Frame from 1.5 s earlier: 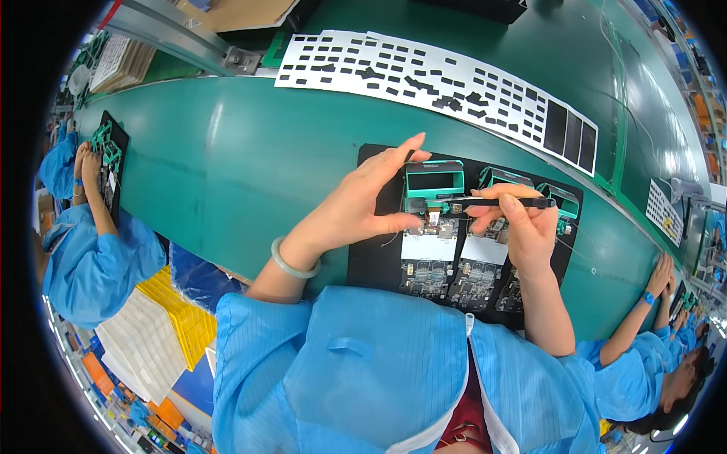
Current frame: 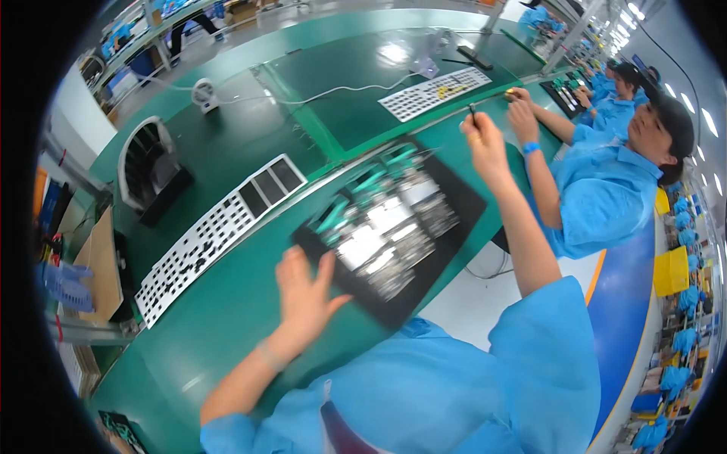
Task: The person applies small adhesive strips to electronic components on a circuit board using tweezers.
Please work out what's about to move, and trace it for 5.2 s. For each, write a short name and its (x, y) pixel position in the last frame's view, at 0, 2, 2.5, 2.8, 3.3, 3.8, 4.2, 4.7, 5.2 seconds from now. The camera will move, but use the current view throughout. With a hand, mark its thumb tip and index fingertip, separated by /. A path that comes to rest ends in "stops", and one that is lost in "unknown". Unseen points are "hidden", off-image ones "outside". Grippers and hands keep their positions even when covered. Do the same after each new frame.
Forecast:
black tweezers: (474, 116) (265, 149) (263, 167) (277, 179) (275, 181) (281, 175) (273, 183) (255, 214) (245, 242)
black mat with three circuit boards: (389, 230) (504, 127) stops
left hand: (339, 300)/(325, 257) (263, 203)/(248, 182) (267, 197)/(253, 177) (244, 198)/(230, 177) (241, 237)/(237, 218) (246, 236)/(241, 217) (246, 237)/(242, 217) (222, 227)/(212, 201) (249, 261)/(250, 239)
right hand: (462, 124)/(467, 128) (262, 140)/(258, 151) (259, 159)/(255, 166) (281, 166)/(272, 173) (272, 177)/(267, 181) (280, 165)/(271, 172) (271, 175)/(266, 179) (265, 200)/(251, 211) (253, 225)/(242, 236)

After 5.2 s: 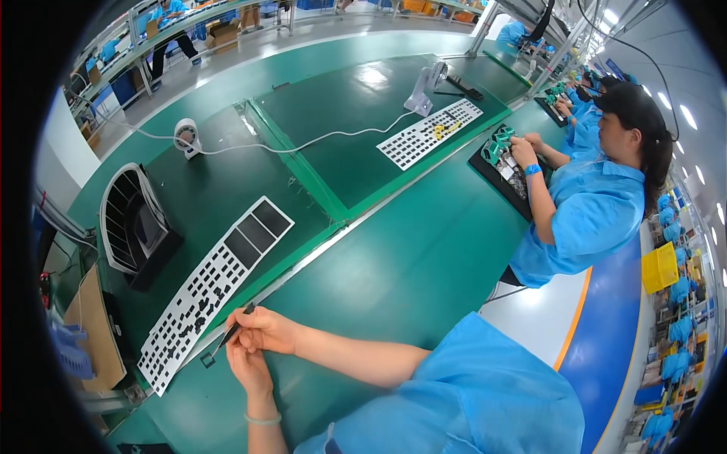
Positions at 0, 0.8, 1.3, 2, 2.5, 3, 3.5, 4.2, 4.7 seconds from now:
black tweezers: (233, 330) (244, 299) (249, 393) (387, 327) (369, 316) (372, 285) (354, 286) stops
black mat with three circuit boards: hidden outside (203, 452) (308, 382) (311, 367) stops
right hand: (239, 313)/(230, 324) (256, 287)/(247, 294) (248, 377)/(244, 387) (397, 307)/(390, 316) (379, 303)/(370, 305) (384, 263)/(377, 275) (360, 265)/(353, 281) stops

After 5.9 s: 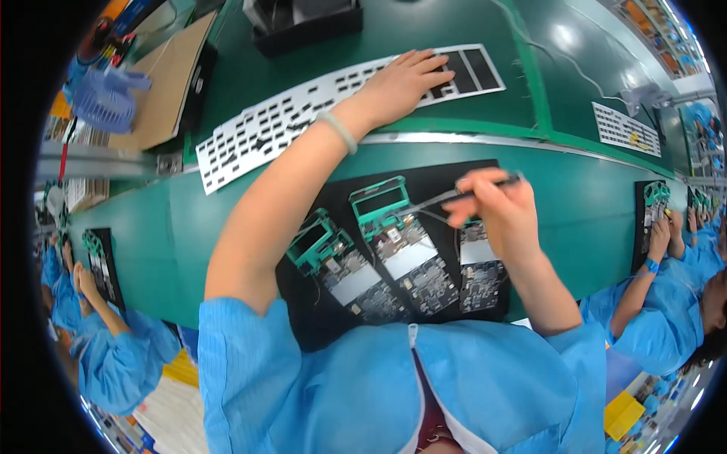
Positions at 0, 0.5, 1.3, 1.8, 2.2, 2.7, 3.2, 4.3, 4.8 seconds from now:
black tweezers: (458, 194) (443, 229) (443, 227) (492, 101) (457, 132) (394, 182) (378, 240) (434, 250) (434, 201)
black mat with three circuit boards: (395, 252) (395, 252) (395, 252) (395, 252) (395, 252) (395, 252) (395, 252) (395, 252) (414, 251)
left hand: (418, 85)/(448, 72) (313, 177)/(342, 154) (352, 263)/(370, 228) (398, 90)/(441, 75) (401, 94)/(435, 83) (276, 163)/(289, 134) (327, 282)/(297, 221) (300, 263)/(297, 228) (323, 201)/(311, 165)
right hand: (481, 181)/(463, 181) (459, 224)/(444, 220) (455, 222)/(440, 218) (491, 97)/(484, 91) (459, 120)/(450, 123) (411, 167)/(394, 171) (391, 230)/(379, 232) (442, 233)/(427, 254) (425, 203)/(425, 246)

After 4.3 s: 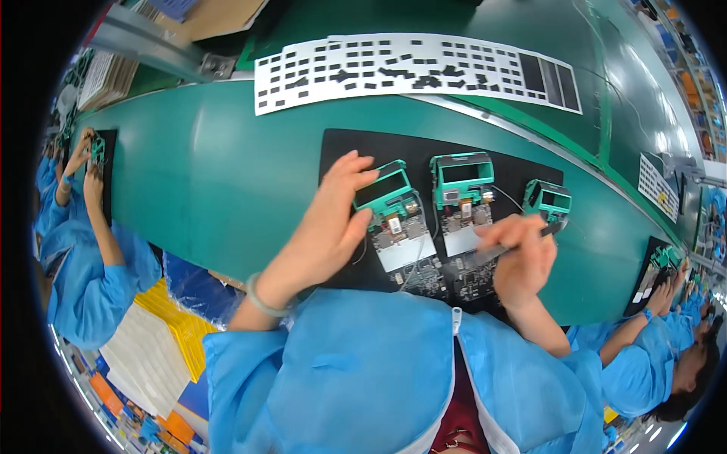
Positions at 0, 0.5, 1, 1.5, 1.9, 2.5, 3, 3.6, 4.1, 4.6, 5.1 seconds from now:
black tweezers: (517, 242) (541, 201) (616, 228) (632, 171) (577, 110) (570, 158) (577, 126) (560, 175) (527, 165) (525, 149) (531, 156)
black mat with three circuit boards: (437, 221) (465, 229) (487, 239) (654, 275) stops
black mat with three circuit boards: (102, 170) (102, 170) (102, 170) (102, 170) (102, 170) (102, 170) (102, 170) (102, 170) (102, 170) (102, 170) (207, 178)
white sheet of black adhesive strips: (423, 66) (423, 66) (423, 66) (423, 66) (430, 69) (434, 65) (432, 60) (431, 52) stops
left hand: (366, 211)/(376, 173) (408, 152)/(408, 110) (324, 232)/(358, 199) (560, 227)/(571, 218) (515, 77)/(544, 70) (513, 79)/(543, 74) (515, 83)/(543, 79) (501, 61)/(539, 51) (245, 169)/(238, 141) (270, 163)/(260, 136) (123, 159)/(123, 141)
right hand: (529, 229)/(509, 244) (539, 202)/(517, 237) (627, 211)/(602, 234) (650, 193)/(640, 175) (581, 113)/(576, 104) (578, 157)/(562, 148) (579, 125)/(572, 115) (585, 183)/(572, 170) (554, 179)/(539, 164) (545, 168)/(535, 152) (549, 170)/(542, 153)

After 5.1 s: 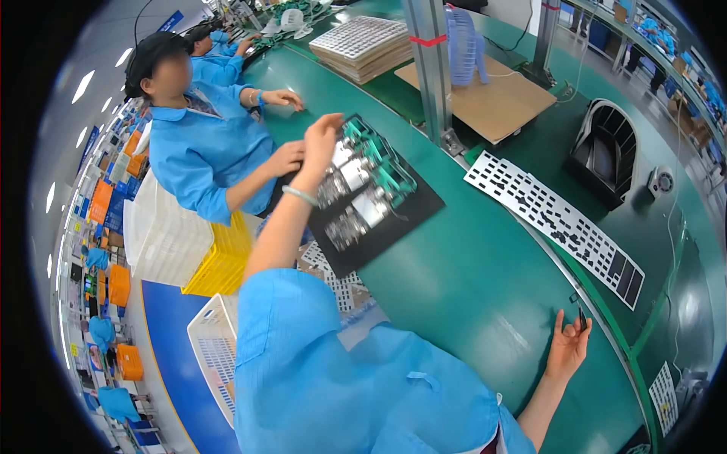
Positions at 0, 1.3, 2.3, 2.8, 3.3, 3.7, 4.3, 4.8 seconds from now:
black tweezers: (582, 318) (577, 380) (576, 373) (595, 372) (629, 294) (586, 327) (547, 360) (549, 361)
black mat with three circuit boards: (361, 195) (499, 339) stops
left hand: (331, 127)/(341, 116) (554, 306)/(578, 296) (526, 338)/(554, 335) (534, 350)/(557, 342) (597, 255)/(615, 263) (595, 253)/(612, 259) (526, 257)/(552, 263) (503, 315)/(532, 315)
right hand: (588, 332)/(589, 319) (586, 388)/(583, 381) (587, 377)/(581, 371) (608, 382)/(602, 373) (631, 292)/(630, 287) (598, 327)/(588, 323) (557, 368)/(551, 358) (558, 370)/(554, 360)

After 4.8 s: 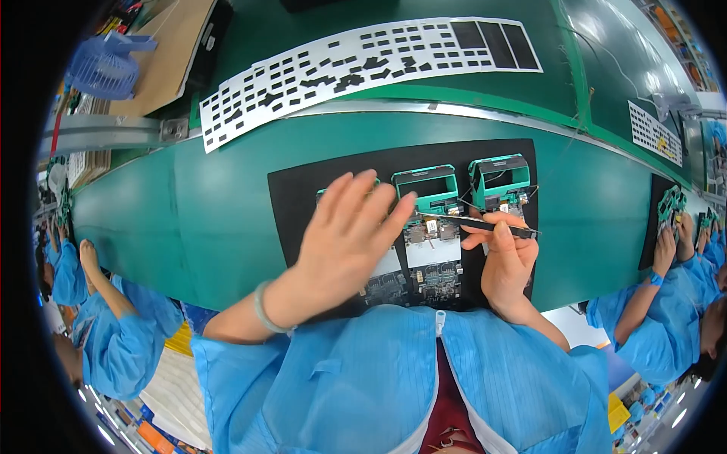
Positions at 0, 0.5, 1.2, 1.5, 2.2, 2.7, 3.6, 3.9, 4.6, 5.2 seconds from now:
black tweezers: (483, 225) (542, 60) (429, 235) (413, 225) (415, 227) (487, 269) (568, 176) (600, 129) (515, 70) (430, 149)
black mat with three circuit boards: (407, 229) (407, 229) (407, 229) (407, 229) (407, 229) (407, 229) (539, 220) (610, 233) (613, 228) (613, 228)
left hand: (370, 231)/(403, 201) (446, 73)/(466, 62) (449, 74)/(462, 45) (334, 253)/(339, 173) (341, 231)/(355, 188) (391, 177)/(391, 134) (438, 233)/(484, 198) (557, 230)/(572, 211) (482, 97)/(487, 56) (441, 172)/(454, 147)
right hand: (504, 227)/(489, 216) (552, 58)/(540, 50) (442, 228)/(424, 224) (436, 226)/(418, 218) (437, 228)/(422, 218) (523, 223)/(498, 247) (584, 144)/(563, 157) (615, 138)/(602, 120) (529, 68)/(510, 64) (467, 141)/(448, 134)

